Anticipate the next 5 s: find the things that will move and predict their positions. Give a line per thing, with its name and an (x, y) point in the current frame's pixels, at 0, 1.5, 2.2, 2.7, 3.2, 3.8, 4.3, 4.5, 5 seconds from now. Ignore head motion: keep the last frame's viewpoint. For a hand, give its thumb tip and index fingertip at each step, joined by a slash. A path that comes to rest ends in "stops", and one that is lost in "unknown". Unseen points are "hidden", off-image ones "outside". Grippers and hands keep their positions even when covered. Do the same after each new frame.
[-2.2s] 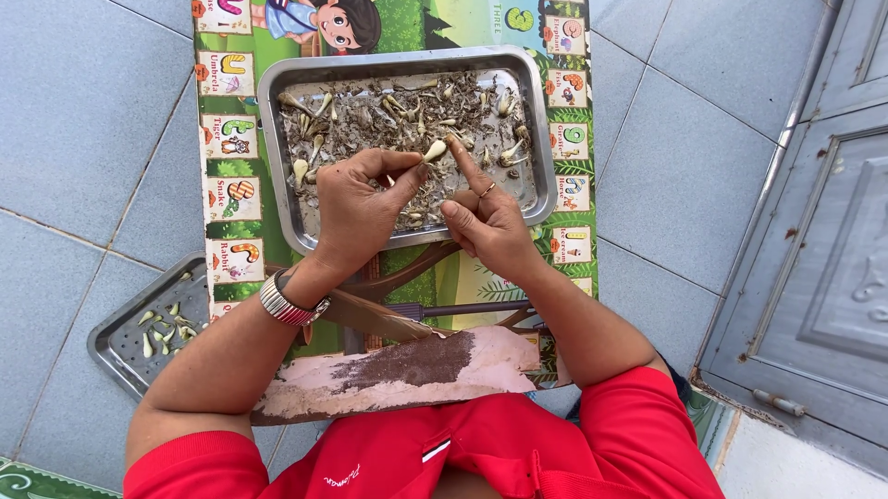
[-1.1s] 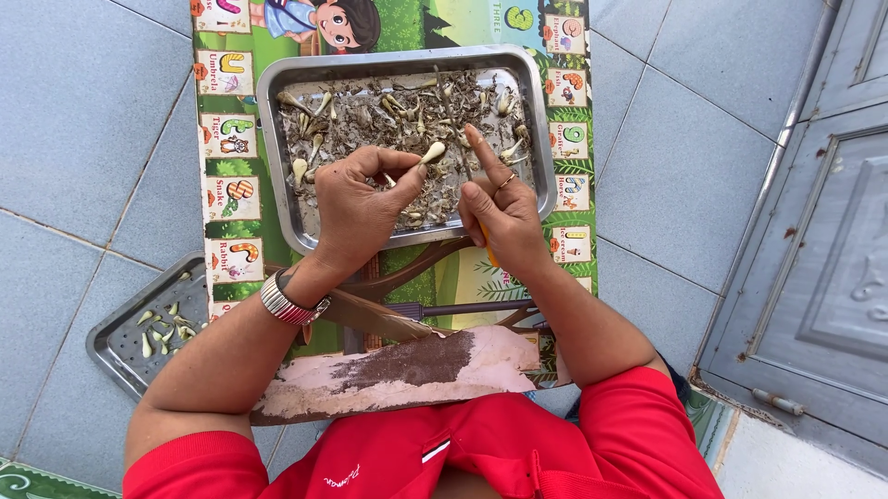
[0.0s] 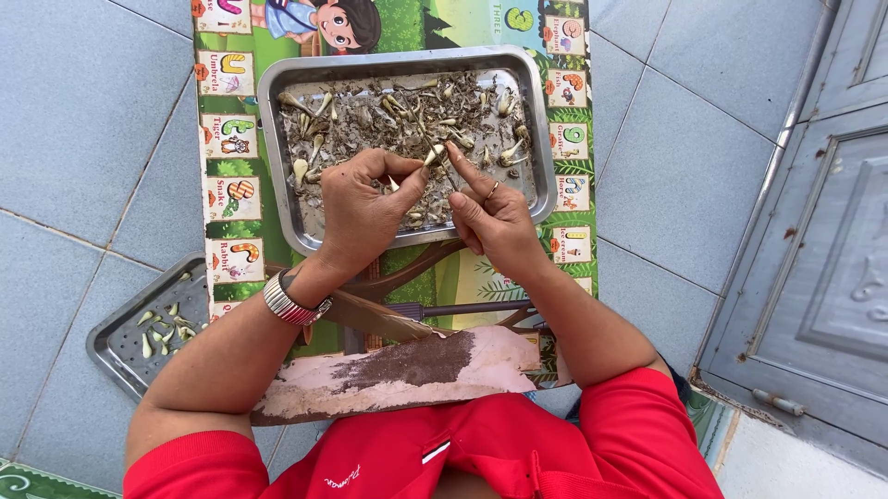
small knife with orange handle: (457, 191) (455, 194) (466, 169) (463, 171) (476, 163) (455, 189) (475, 164) (459, 183) (470, 166)
right hand: (457, 197)/(450, 150) (452, 199)/(452, 143) (475, 183)/(458, 147) (469, 185)/(457, 153) (480, 178)/(466, 143) (457, 196)/(454, 147) (479, 181)/(475, 143) (460, 194)/(454, 151) (473, 180)/(465, 145)

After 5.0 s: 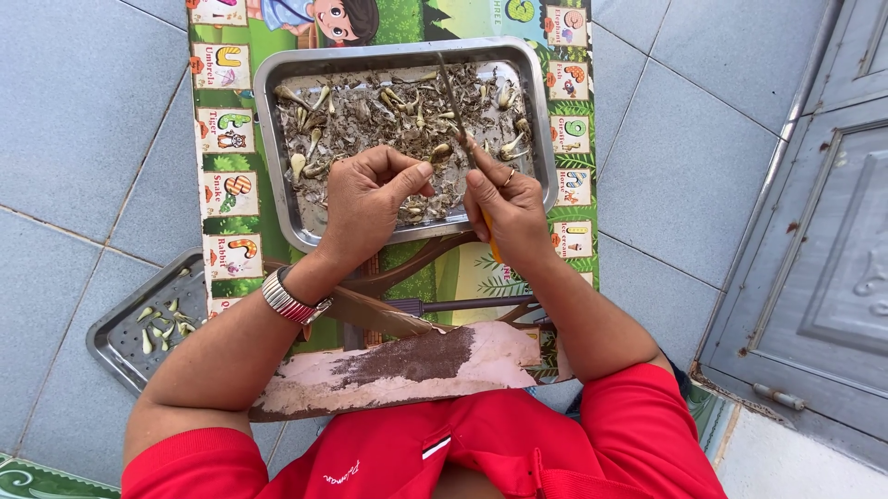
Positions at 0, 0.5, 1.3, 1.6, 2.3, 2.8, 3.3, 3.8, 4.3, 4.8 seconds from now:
small knife with orange handle: (470, 159) (460, 164) (458, 181) (471, 166) (479, 161) (460, 177) stops
left hand: (431, 162)/(431, 173) (430, 163)/(430, 174) (433, 168)/(428, 182) (430, 169)/(426, 182) (431, 168)/(428, 183) (426, 167)/(427, 180) (428, 167)/(427, 181) (429, 168)/(429, 179) (435, 162)/(436, 171) (436, 161)/(427, 151)
right hand: (474, 174)/(466, 138) (467, 184)/(456, 151) (457, 191)/(457, 141) (468, 182)/(461, 140) (475, 173)/(473, 133) (460, 189)/(456, 140) (457, 191)/(449, 151) (459, 188)/(450, 147) stops

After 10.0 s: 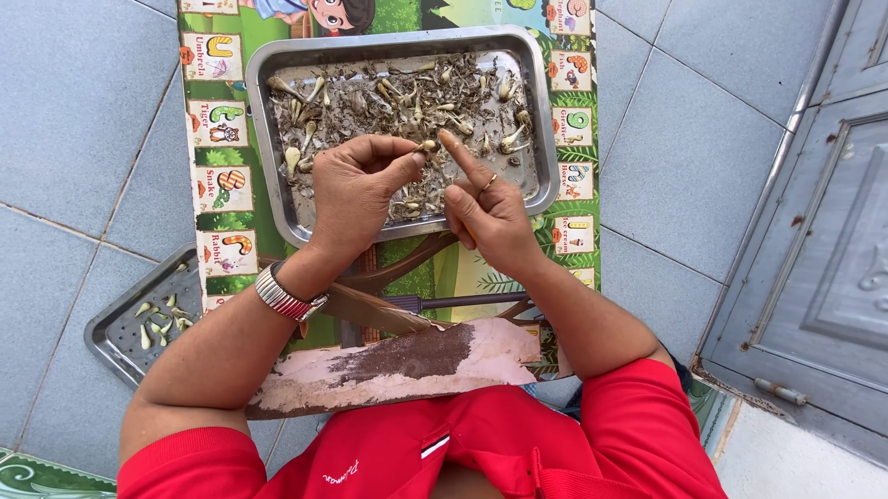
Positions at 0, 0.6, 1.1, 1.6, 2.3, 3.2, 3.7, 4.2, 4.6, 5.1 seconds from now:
small knife with orange handle: (447, 180) (449, 176) (452, 165) (448, 175) (459, 165) (461, 167) (462, 166) (476, 132) (460, 167) (461, 168)
small pale bulb with thin stem: (427, 146) (426, 149) (430, 148) (430, 147) (432, 140) (437, 148) (438, 149) (417, 131) (402, 120) (404, 119)
left hand: (426, 157)/(418, 148) (428, 161)/(416, 155) (406, 142)/(423, 148) (431, 157)/(422, 152) (422, 157)/(421, 146) (426, 164)/(426, 154) (427, 167)/(427, 158) (408, 146)/(406, 138) (385, 131)/(385, 122) (386, 131)/(385, 125)
right hand: (451, 189)/(447, 135) (455, 185)/(446, 139) (461, 178)/(447, 136) (454, 184)/(442, 142) (464, 176)/(454, 132) (468, 173)/(452, 139) (468, 174)/(452, 139) (483, 144)/(470, 102) (459, 182)/(444, 147) (460, 177)/(444, 142)

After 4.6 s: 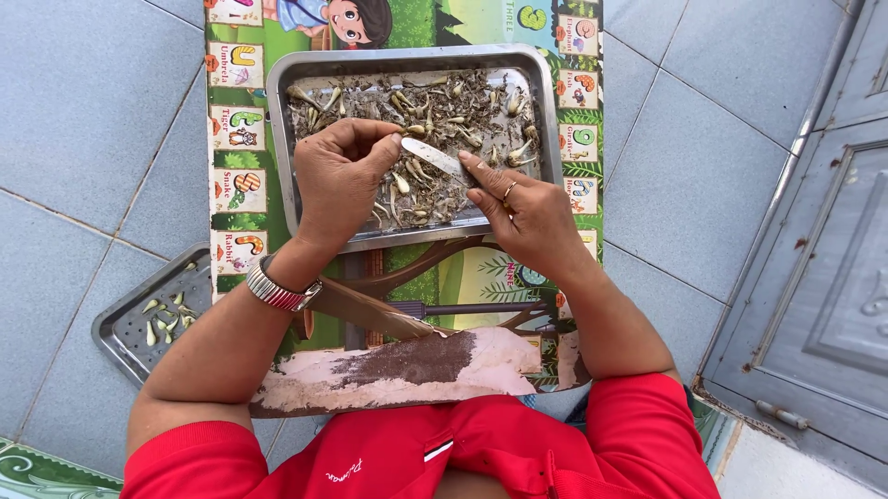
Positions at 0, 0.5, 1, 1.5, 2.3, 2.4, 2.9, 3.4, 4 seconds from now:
small knife with orange handle: (469, 177) (470, 178) (476, 167) (472, 186) (471, 188) (471, 184) (460, 193) stops
small pale bulb with thin stem: (415, 130) (417, 130) (414, 134) (431, 161) (440, 159) stops
left hand: (398, 140)/(398, 132) (400, 140)/(399, 135) (399, 145)/(399, 136) (416, 165)/(418, 160) (445, 171)/(441, 147) (440, 166)/(438, 147) (445, 177)/(441, 167) stops
right hand: (468, 192)/(454, 158) (468, 187)/(454, 153) (482, 181)/(473, 148) (477, 190)/(454, 154) (478, 190)/(456, 153) (482, 189)/(461, 153) (465, 199)/(450, 156) stops

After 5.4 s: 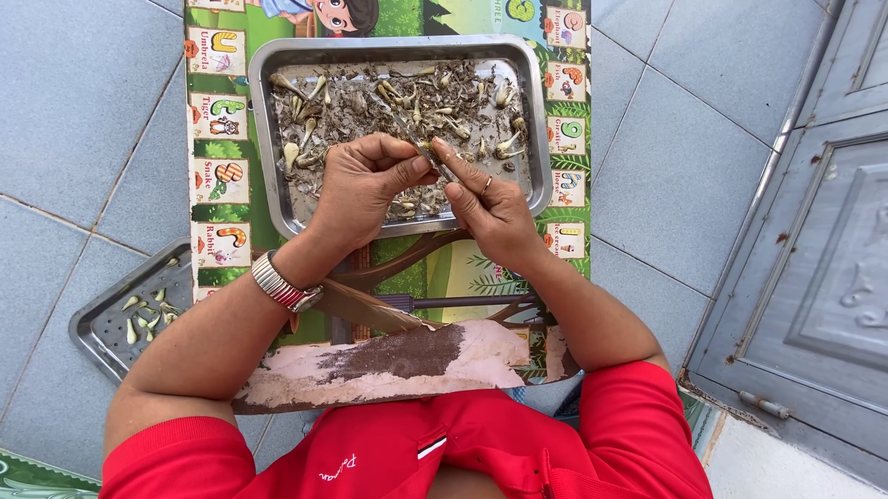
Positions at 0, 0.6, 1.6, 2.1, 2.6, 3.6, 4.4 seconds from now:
small knife with orange handle: (448, 177) (476, 164) (452, 182) (454, 175) (450, 173) (451, 178) (450, 188)
small pale bulb with thin stem: (425, 148) (430, 145) (429, 151) (432, 153) (428, 147) (413, 127) (429, 148)
left hand: (426, 158)/(416, 155) (429, 155)/(423, 124) (427, 158)/(424, 138) (432, 160)/(428, 140) (425, 157)/(423, 137) (409, 137)/(407, 115) (429, 165)/(421, 142)
right hand: (451, 187)/(438, 147) (487, 161)/(467, 133) (445, 191)/(441, 144) (457, 181)/(444, 151) (451, 187)/(445, 143) (459, 188)/(443, 154) (455, 195)/(443, 143)

